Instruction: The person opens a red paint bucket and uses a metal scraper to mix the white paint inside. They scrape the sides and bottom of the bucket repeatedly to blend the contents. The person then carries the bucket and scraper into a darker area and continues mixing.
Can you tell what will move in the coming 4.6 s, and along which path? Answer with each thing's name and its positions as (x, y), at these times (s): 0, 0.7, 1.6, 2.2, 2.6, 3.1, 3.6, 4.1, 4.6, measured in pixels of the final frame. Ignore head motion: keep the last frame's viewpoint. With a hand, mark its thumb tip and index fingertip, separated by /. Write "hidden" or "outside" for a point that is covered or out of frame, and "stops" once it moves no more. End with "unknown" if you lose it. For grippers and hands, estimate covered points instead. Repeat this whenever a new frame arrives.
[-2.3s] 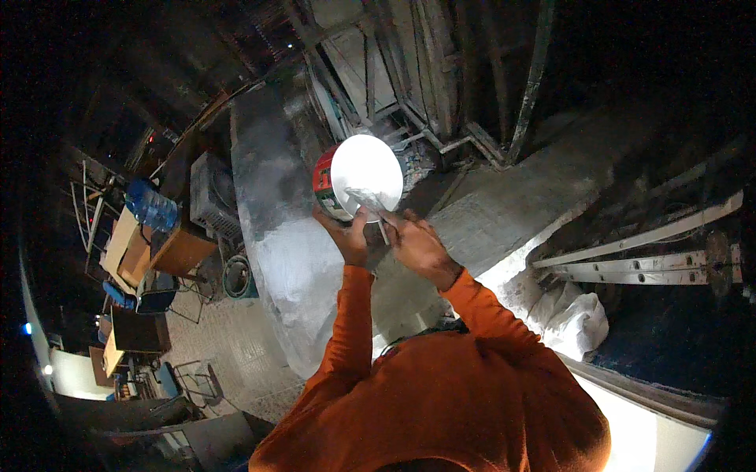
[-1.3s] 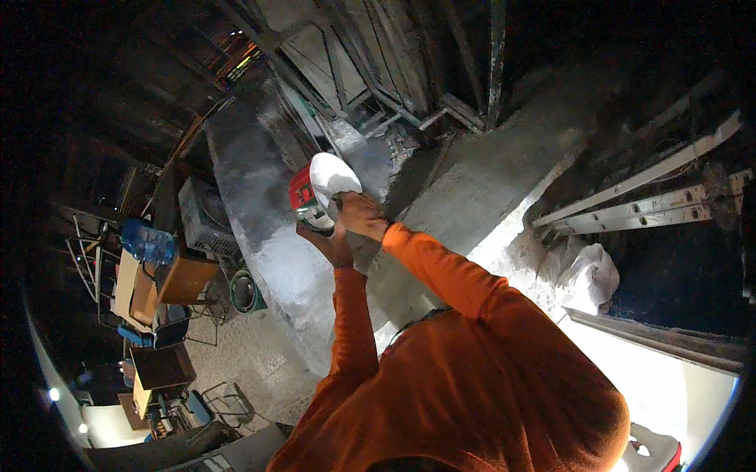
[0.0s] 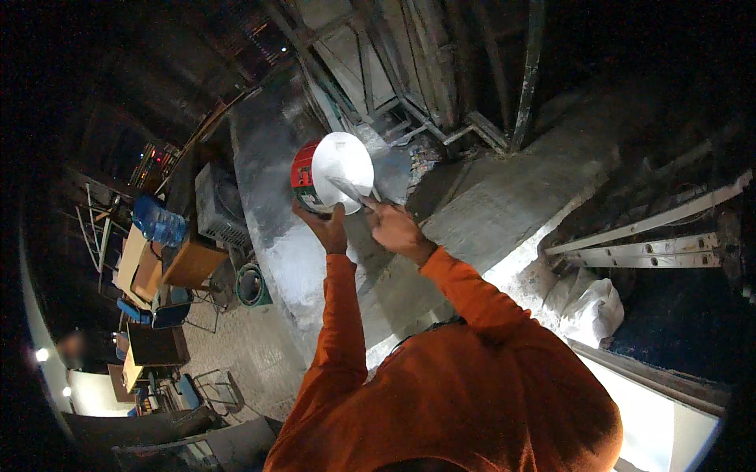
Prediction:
red paint bucket with white interior: (333, 175) (338, 171) (327, 174) (329, 174) (310, 184) (357, 182) (354, 172) (373, 189) (371, 194)
metal scraper: (357, 196) (359, 193) (343, 183) (351, 195) (387, 187) (416, 182) (440, 150) (425, 152) (390, 155)
left hand: (340, 207)/(301, 195) (349, 202)/(308, 191) (338, 200)/(299, 196) (341, 202)/(303, 197) (329, 211)/(291, 192) (362, 210)/(352, 180) (350, 208)/(329, 195) (345, 206)/(325, 185) (355, 180)/(347, 152)
right hand: (374, 216)/(367, 201) (361, 200)/(359, 187) (351, 203)/(348, 191) (349, 200)/(352, 198) (387, 188)/(384, 188) (408, 193)/(417, 180) (417, 178)/(424, 170) (417, 168)/(423, 153) (425, 169)/(398, 154)

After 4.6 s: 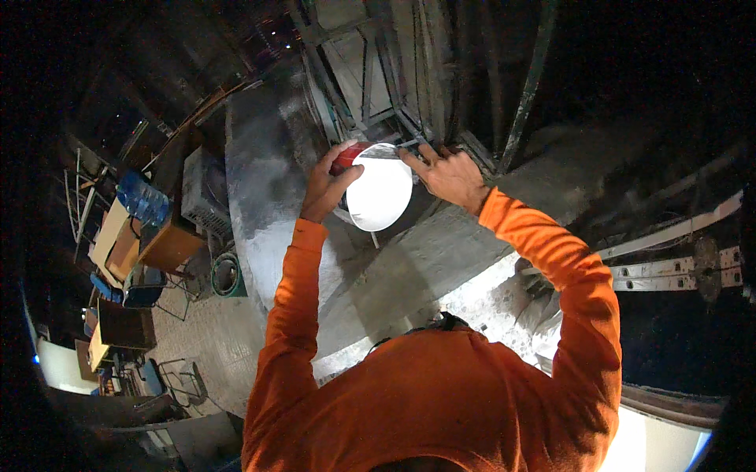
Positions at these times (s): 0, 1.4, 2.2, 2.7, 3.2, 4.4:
red paint bucket with white interior: (372, 185) (359, 173) (362, 169) (355, 158) (344, 158) (324, 164)
metal scraper: (395, 152) (397, 177) (392, 144) (369, 191) (384, 163) (392, 177)
left hand: (360, 169)/(355, 143) (343, 160)/(343, 135) (342, 161)/(338, 133) (339, 161)/(334, 128) (326, 171)/(320, 139) (323, 181)/(292, 160)
right hand: (425, 170)/(403, 152) (417, 193)/(401, 173) (416, 166)/(405, 148) (383, 217)/(376, 193) (393, 183)/(395, 174) (395, 188)/(398, 180)

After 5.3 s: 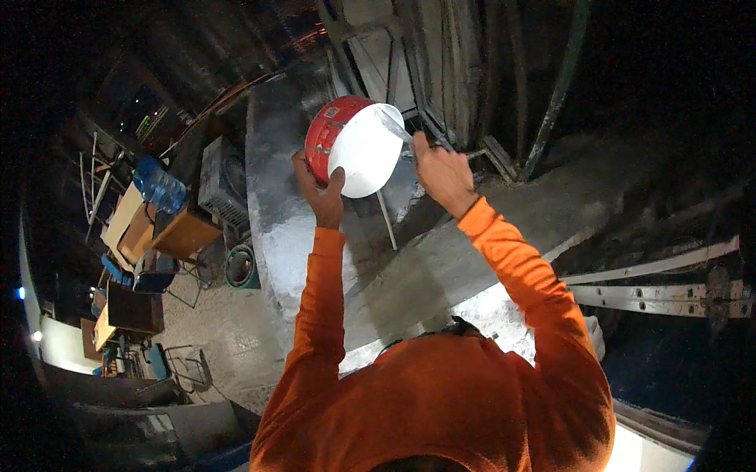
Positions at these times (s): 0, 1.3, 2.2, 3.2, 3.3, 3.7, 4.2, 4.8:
red paint bucket with white interior: (354, 145) (334, 135) (313, 128) (355, 143) (357, 136) (360, 141) (353, 145) (359, 147)
metal scraper: (403, 133) (356, 183) (354, 155) (367, 193) (383, 168) (370, 196) (364, 197) (363, 199)
left hand: (338, 168)/(314, 149) (313, 158)/(286, 137) (289, 156)/(263, 140) (330, 150)/(309, 126) (328, 153)/(305, 129) (332, 149)/(317, 127) (323, 150)/(305, 134) (325, 152)/(306, 135)
right hand: (421, 158)/(425, 147) (354, 194)/(359, 207) (359, 172)/(364, 165) (368, 196)/(370, 193) (385, 180)/(393, 175) (368, 196)/(370, 207) (360, 201)/(364, 211) (367, 208)/(366, 222)

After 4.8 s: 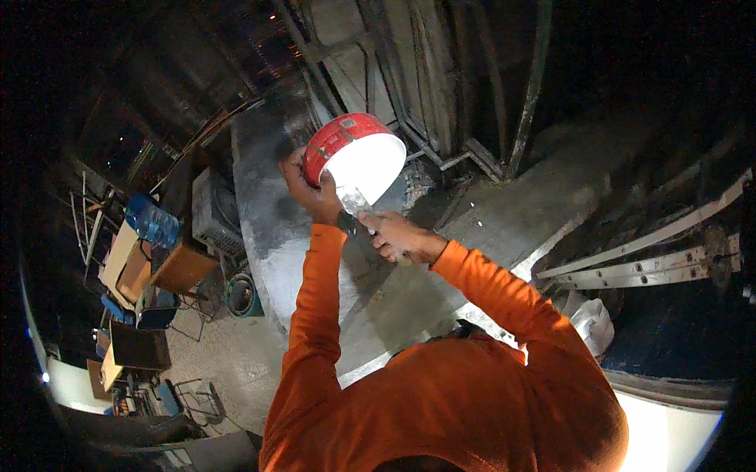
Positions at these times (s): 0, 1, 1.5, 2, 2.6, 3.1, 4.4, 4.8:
red paint bucket with white interior: (354, 159) (355, 166) (339, 167) (346, 153) (346, 164) (350, 161) (353, 161) (358, 157)
metal scraper: (361, 210) (396, 157) (390, 158) (370, 195) (382, 171) (378, 190) (373, 218) (372, 213)
left hand: (322, 167)/(302, 152) (351, 209)/(316, 191) (336, 194)/(298, 173) (337, 175)/(305, 161) (333, 167)/(306, 150) stops
right hand: (367, 218)/(367, 232) (395, 175)/(407, 154) (400, 175)/(411, 161) (372, 205)/(381, 204) (391, 186)/(398, 175) (384, 201)/(392, 200) (377, 221)/(376, 228) (376, 215)/(380, 239)

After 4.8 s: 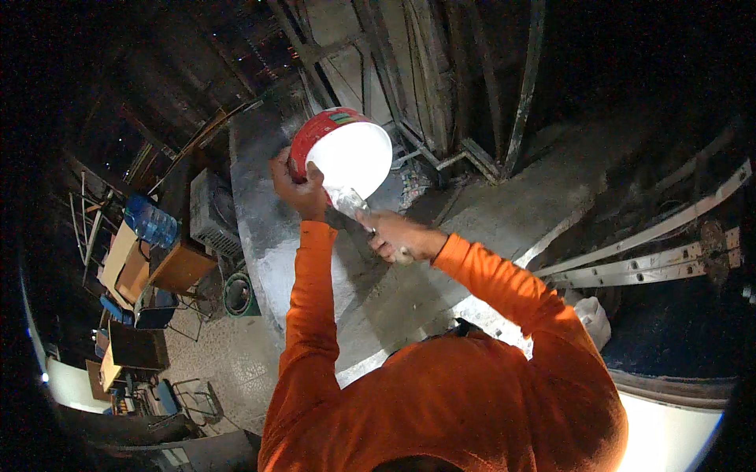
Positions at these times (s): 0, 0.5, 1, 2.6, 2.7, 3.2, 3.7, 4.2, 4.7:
red paint bucket with white interior: (341, 153) (349, 159) (326, 157) (326, 146) (326, 149) (322, 154) (329, 150) (322, 152) (323, 163)
metal scraper: (357, 209) (395, 144) (376, 149) (345, 182) (353, 167) (377, 169) (381, 173) (397, 140) (377, 148)
left hand: (313, 160)/(292, 150) (359, 210)/(315, 183) (313, 170)/(278, 149) (304, 154)/(280, 135) (304, 154)/(279, 134) (309, 150)/(287, 132) (316, 152)/(291, 134) (309, 164)/(280, 138) (342, 201)/(275, 188)
right hand: (360, 211)/(365, 235) (400, 161)/(409, 136) (394, 163)/(396, 147) (352, 188)/(361, 183) (358, 178)/(369, 172) (389, 185)/(394, 175) (393, 199)/(390, 181) (404, 157)/(410, 145) (367, 157)/(379, 150)

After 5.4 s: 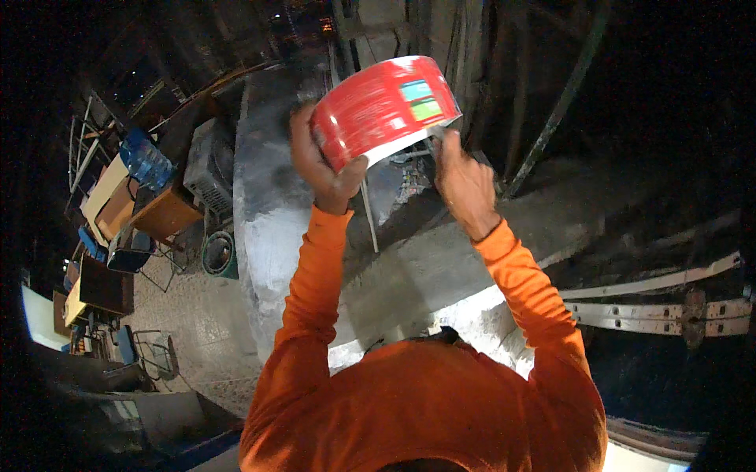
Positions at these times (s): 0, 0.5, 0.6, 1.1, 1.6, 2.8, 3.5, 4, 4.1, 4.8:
red paint bucket with white interior: (384, 112) (375, 105) (368, 100) (368, 103) (381, 112) (387, 128) (405, 131) (390, 144) (383, 144) (381, 152)
metal scraper: (438, 137) (385, 167) (411, 139) (383, 170) (382, 173) (436, 148) (416, 171) (391, 187) (411, 168) (380, 194)
left hand: (362, 156)/(314, 107) (320, 145)/(309, 100) (314, 146)/(303, 97) (302, 143)/(305, 105) (310, 147)/(309, 109) (373, 149)/(332, 115) (414, 124)/(372, 99) (405, 128)/(369, 104) (403, 130)/(365, 106) (397, 130)/(357, 115)
right hand: (441, 160)/(446, 142) (387, 181)/(387, 173) (407, 162)/(414, 151) (379, 184)/(377, 185) (382, 189)/(390, 181) (441, 176)/(452, 163) (423, 205)/(424, 178) (411, 209)/(411, 187) (425, 196)/(424, 179) (398, 222)/(397, 192)

